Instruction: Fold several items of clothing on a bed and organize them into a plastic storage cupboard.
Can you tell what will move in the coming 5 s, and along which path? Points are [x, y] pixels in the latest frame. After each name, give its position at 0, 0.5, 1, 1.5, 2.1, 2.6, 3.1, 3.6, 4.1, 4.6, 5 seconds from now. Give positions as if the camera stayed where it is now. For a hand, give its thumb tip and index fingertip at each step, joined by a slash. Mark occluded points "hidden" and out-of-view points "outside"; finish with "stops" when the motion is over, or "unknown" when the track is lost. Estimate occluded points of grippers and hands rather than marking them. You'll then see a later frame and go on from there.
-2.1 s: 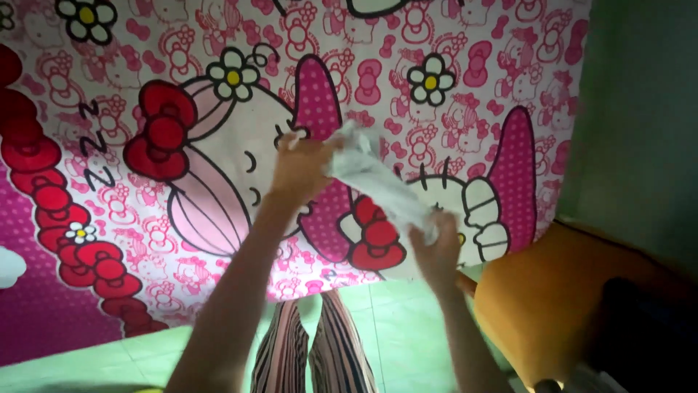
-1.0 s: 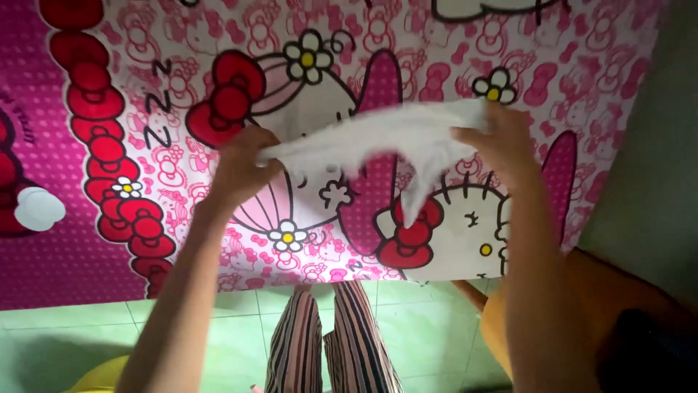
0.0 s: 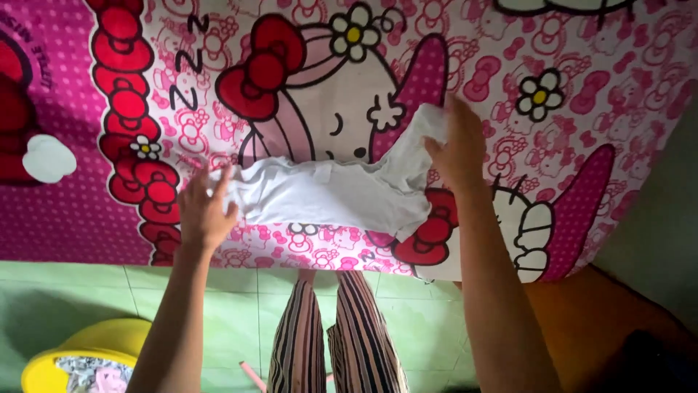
white baby garment: [333, 194] [321, 192] [343, 197] [354, 197] [362, 195] [392, 199] [387, 198] [375, 191] [392, 306] outside outside
left hand: [231, 201]/[231, 164] [228, 185]/[216, 177] [306, 219]/[309, 199] [280, 222]/[270, 202] [315, 194]/[307, 182] [405, 235]/[408, 210] [394, 256]/[404, 214] [392, 216]/[374, 187] [371, 264]/[366, 270] outside/[475, 392] outside
right hand: [428, 137]/[447, 98] [395, 218]/[392, 205] [348, 205]/[344, 186] [363, 213]/[374, 196] [382, 211]/[393, 194] [399, 217]/[404, 203] [423, 213]/[437, 207] [354, 228]/[373, 213] [425, 331]/[497, 279] outside outside

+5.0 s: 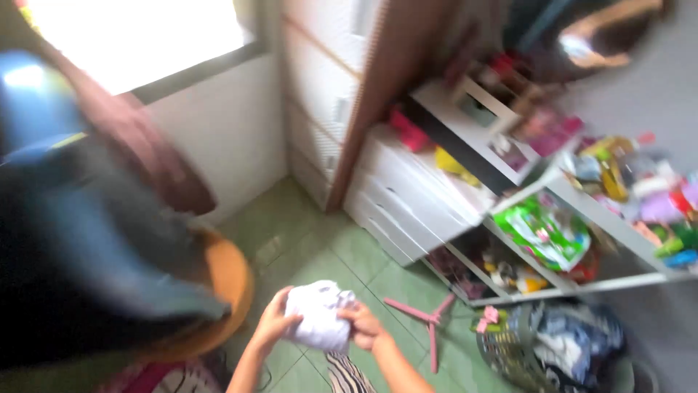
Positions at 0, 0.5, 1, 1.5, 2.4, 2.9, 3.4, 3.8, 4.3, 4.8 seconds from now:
white baby garment: [320, 316] [410, 221] [401, 213] [380, 232] [403, 212] [435, 231] [426, 250] [446, 236] [425, 222] [434, 210]
white plastic drawer: [401, 196] [401, 196] [388, 204] [375, 224] [385, 205] stops
navy blue garment: hidden hidden hidden hidden [392, 180] [385, 193] [379, 194] [388, 181] [377, 196] [379, 187]
left hand: [303, 319]/[292, 290] [393, 220]/[391, 212] [384, 208]/[384, 203] [365, 231]/[368, 229] [376, 222]/[383, 219] [386, 192]/[371, 189] [378, 197]/[363, 189] [375, 194]/[385, 171] [387, 210]/[386, 196] [410, 246]/[423, 229]
right hand: [332, 315]/[330, 301] [412, 232]/[417, 230] [401, 224]/[406, 222] [384, 243]/[385, 240] [402, 248]/[408, 243] [432, 228]/[446, 230] [426, 257]/[430, 251] [449, 247]/[456, 245] [431, 234]/[445, 232] [414, 246]/[424, 229]

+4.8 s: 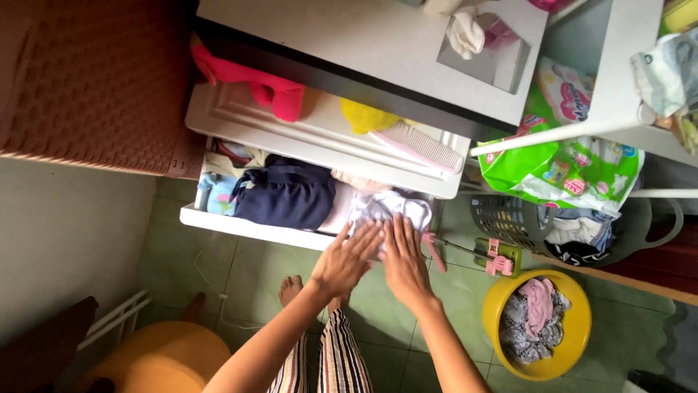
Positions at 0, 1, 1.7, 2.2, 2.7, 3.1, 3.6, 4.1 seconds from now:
navy blue garment: [286, 193] [289, 202] [293, 237] [313, 197] [291, 182] [307, 193] [314, 178] [293, 183]
left hand: [377, 267]/[385, 231] [261, 238]/[250, 228] [299, 263]/[295, 244] [276, 212]/[268, 182] [292, 218]/[297, 204] [280, 227]/[285, 212] [305, 190]/[294, 179] [293, 195]/[298, 163]
right hand: [383, 254]/[386, 224] [300, 202]/[319, 189] [296, 263]/[307, 214] [317, 226]/[342, 194] [314, 194]/[312, 169] [291, 257]/[290, 232] [322, 205]/[318, 173] [300, 194]/[308, 168]

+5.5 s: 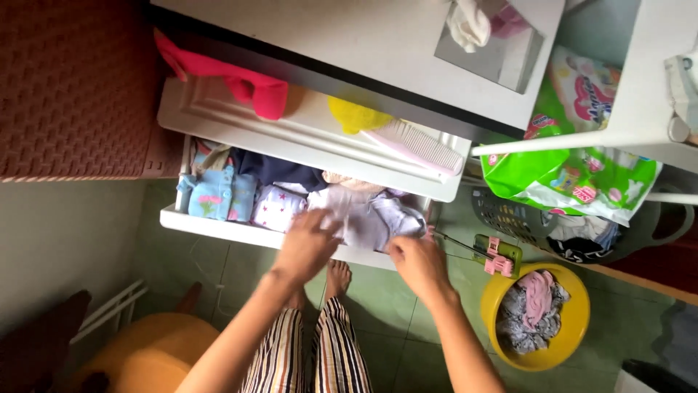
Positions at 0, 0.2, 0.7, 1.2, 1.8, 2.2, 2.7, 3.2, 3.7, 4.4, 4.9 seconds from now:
white baby garment: [395, 219] [380, 231] [348, 203] [348, 203] [348, 203] hidden hidden hidden hidden hidden hidden
white plastic drawer: [297, 221] [297, 221] [297, 221] [297, 221] [304, 191] [308, 181] [311, 174] [311, 179] [305, 179] [312, 173] hidden
left hand: [339, 242]/[340, 226] [285, 226]/[268, 183] [285, 201]/[275, 164] [212, 221]/[258, 209] [232, 179]/[239, 167] [231, 161]/[238, 154] [228, 148]/[240, 129] [235, 165]/[222, 139] [208, 148]/[181, 152] [211, 135]/[197, 129] [182, 132]/[228, 123]
right hand: [382, 249]/[384, 246] [346, 248]/[368, 206] [340, 218]/[366, 183] [377, 257]/[359, 221] [381, 224]/[378, 188] [388, 218]/[389, 196] [386, 211]/[399, 170] [395, 215]/[419, 185] [444, 202]/[423, 190] [444, 210]/[426, 202] [448, 195]/[423, 183]

